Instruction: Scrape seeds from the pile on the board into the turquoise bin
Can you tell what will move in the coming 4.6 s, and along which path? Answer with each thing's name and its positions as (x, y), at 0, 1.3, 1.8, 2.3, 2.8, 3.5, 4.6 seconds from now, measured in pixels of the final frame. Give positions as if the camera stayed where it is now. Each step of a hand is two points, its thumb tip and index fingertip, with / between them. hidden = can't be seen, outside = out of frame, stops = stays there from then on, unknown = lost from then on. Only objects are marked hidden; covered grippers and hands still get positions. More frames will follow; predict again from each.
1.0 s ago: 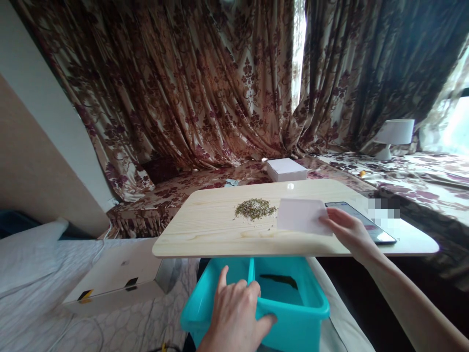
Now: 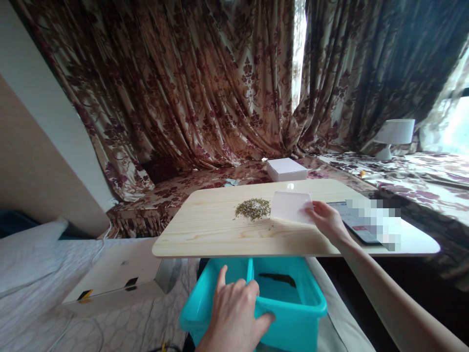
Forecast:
white plastic scraper: (292, 207) (286, 217) (293, 224) (290, 202) (288, 209) (286, 221) (273, 231)
turquoise two-compartment bin: (254, 301) (247, 301) (247, 301) (251, 299) (253, 299) (274, 301) (276, 302)
left hand: (264, 309)/(258, 302) (259, 304)/(253, 300) (258, 305)/(254, 299) (262, 310)/(256, 302) (266, 308)/(258, 299) (292, 310)/(276, 295) (296, 311)/(279, 294)
right hand: (305, 208)/(305, 204) (300, 214)/(300, 215) (310, 221)/(309, 220) (302, 203)/(302, 200) unknown

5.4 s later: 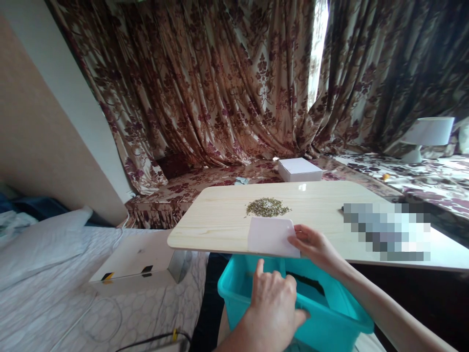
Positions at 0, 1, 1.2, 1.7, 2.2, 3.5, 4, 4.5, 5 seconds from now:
white plastic scraper: (273, 237) (296, 208) (298, 210) (304, 212) (303, 213) (303, 213) (302, 216) (300, 223) (305, 212)
turquoise two-compartment bin: (289, 301) (258, 298) (258, 297) (257, 298) (256, 299) (256, 298) (255, 298) (255, 293) (254, 293)
left hand: (310, 314)/(292, 295) (266, 307)/(262, 300) (267, 308)/(263, 300) (267, 307)/(261, 301) (266, 307)/(261, 301) (266, 306)/(261, 300) stops
right hand: (287, 236)/(288, 235) (310, 207)/(309, 206) (313, 209)/(312, 208) (319, 212)/(317, 209) (319, 213)/(317, 209) (319, 212)/(317, 209) (319, 215)/(317, 212) (318, 220)/(317, 218) (323, 213)/(323, 212)

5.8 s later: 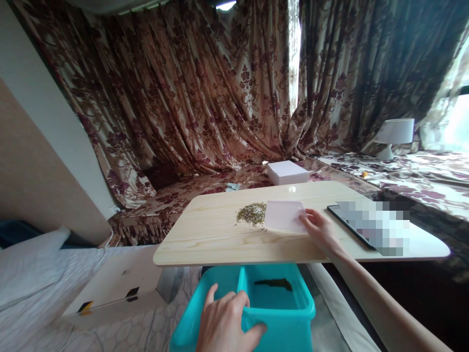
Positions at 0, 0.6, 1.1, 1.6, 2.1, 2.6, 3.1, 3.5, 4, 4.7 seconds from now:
white plastic scraper: (285, 217) (285, 217) (284, 215) (282, 215) (287, 218) (286, 219) (285, 241) (285, 217) (282, 216) (274, 218)
right hand: (300, 215)/(299, 212) (300, 216)/(298, 213) (298, 213)/(297, 210) (297, 213)/(295, 210) (302, 217)/(302, 214) (302, 218)/(301, 216) (299, 232)/(299, 231) (299, 215)/(299, 213) (296, 215)/(295, 213) (288, 216)/(287, 214)

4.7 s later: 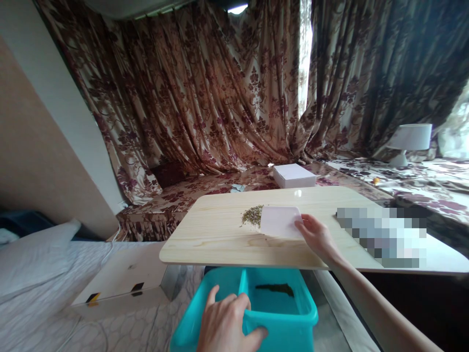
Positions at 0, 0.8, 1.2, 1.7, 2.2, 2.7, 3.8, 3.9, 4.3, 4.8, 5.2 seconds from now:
white plastic scraper: (281, 222) (305, 224) (301, 220) (294, 221) (285, 232) (292, 220) (269, 246) (269, 251) (290, 217) stops
turquoise two-compartment bin: (248, 315) (247, 316) (248, 316) (286, 318) (286, 319) (283, 309) (282, 316) (281, 316) (251, 312) (249, 313) (247, 313)
right hand: (296, 221)/(295, 219) (320, 225)/(320, 222) (316, 222)/(316, 219) (307, 222)/(308, 220) (299, 232)/(301, 230) (304, 224)/(307, 222) (284, 244)/(284, 242) (286, 244)/(285, 242) (303, 217)/(303, 214) stops

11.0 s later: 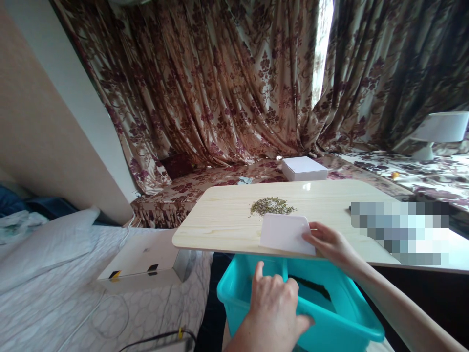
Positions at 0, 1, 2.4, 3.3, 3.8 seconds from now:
white plastic scraper: (286, 234) (287, 214) (316, 213) (316, 202) (312, 202)
turquoise two-compartment bin: (292, 302) (293, 303) (255, 293) (291, 270) (287, 265)
left hand: (313, 317)/(295, 298) (312, 321)/(293, 301) (270, 297)/(263, 293) (299, 275)/(291, 271) (296, 276)/(288, 271)
right hand: (303, 232)/(302, 231) (300, 215)/(301, 213) (332, 211)/(332, 208) (333, 206)/(332, 204) (329, 207)/(326, 204)

